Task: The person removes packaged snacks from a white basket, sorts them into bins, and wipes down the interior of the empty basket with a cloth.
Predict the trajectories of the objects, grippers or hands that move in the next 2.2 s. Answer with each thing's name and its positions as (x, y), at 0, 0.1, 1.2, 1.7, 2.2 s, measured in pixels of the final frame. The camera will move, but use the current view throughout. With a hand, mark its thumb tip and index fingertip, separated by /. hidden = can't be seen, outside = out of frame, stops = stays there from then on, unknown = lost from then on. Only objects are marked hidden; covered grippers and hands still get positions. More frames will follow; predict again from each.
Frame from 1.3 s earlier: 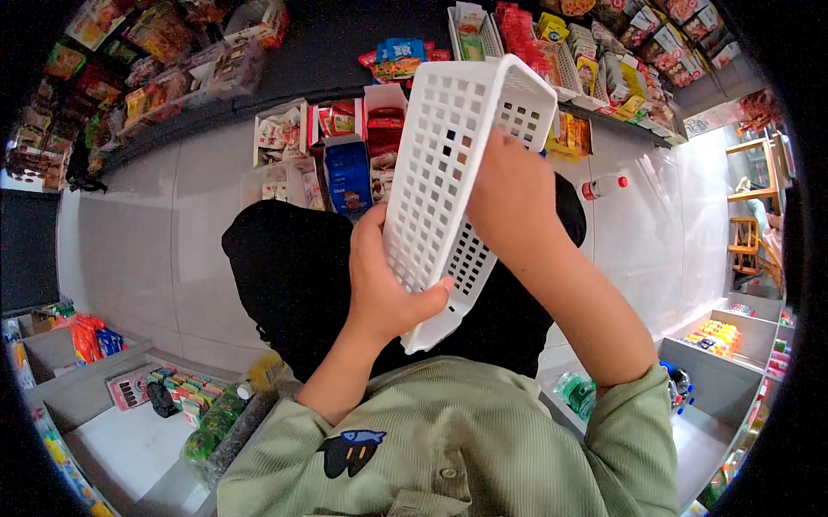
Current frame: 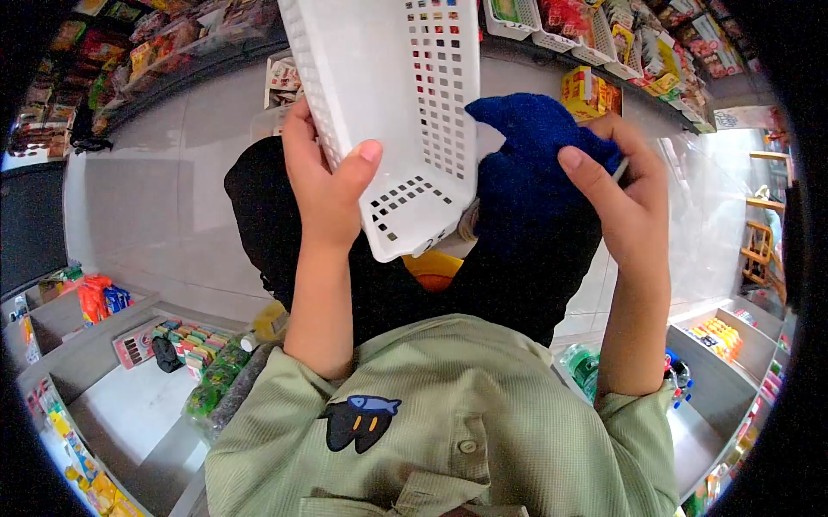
white perforated plastic basket: (388, 110) (384, 109) (401, 118) (459, 79) (518, 153)
dark blue cloth: (537, 155) (530, 157) (488, 246) (484, 170) hidden
left hand: (373, 139)/(335, 89) (365, 138)/(330, 89) (381, 141)/(342, 97) (435, 180)/(378, 103) (474, 226)/(433, 132)
right hand: (564, 152)/(577, 145) (565, 150)/(569, 149) (534, 208)/(494, 212) (448, 200)/(453, 200) (419, 207)/(411, 167)

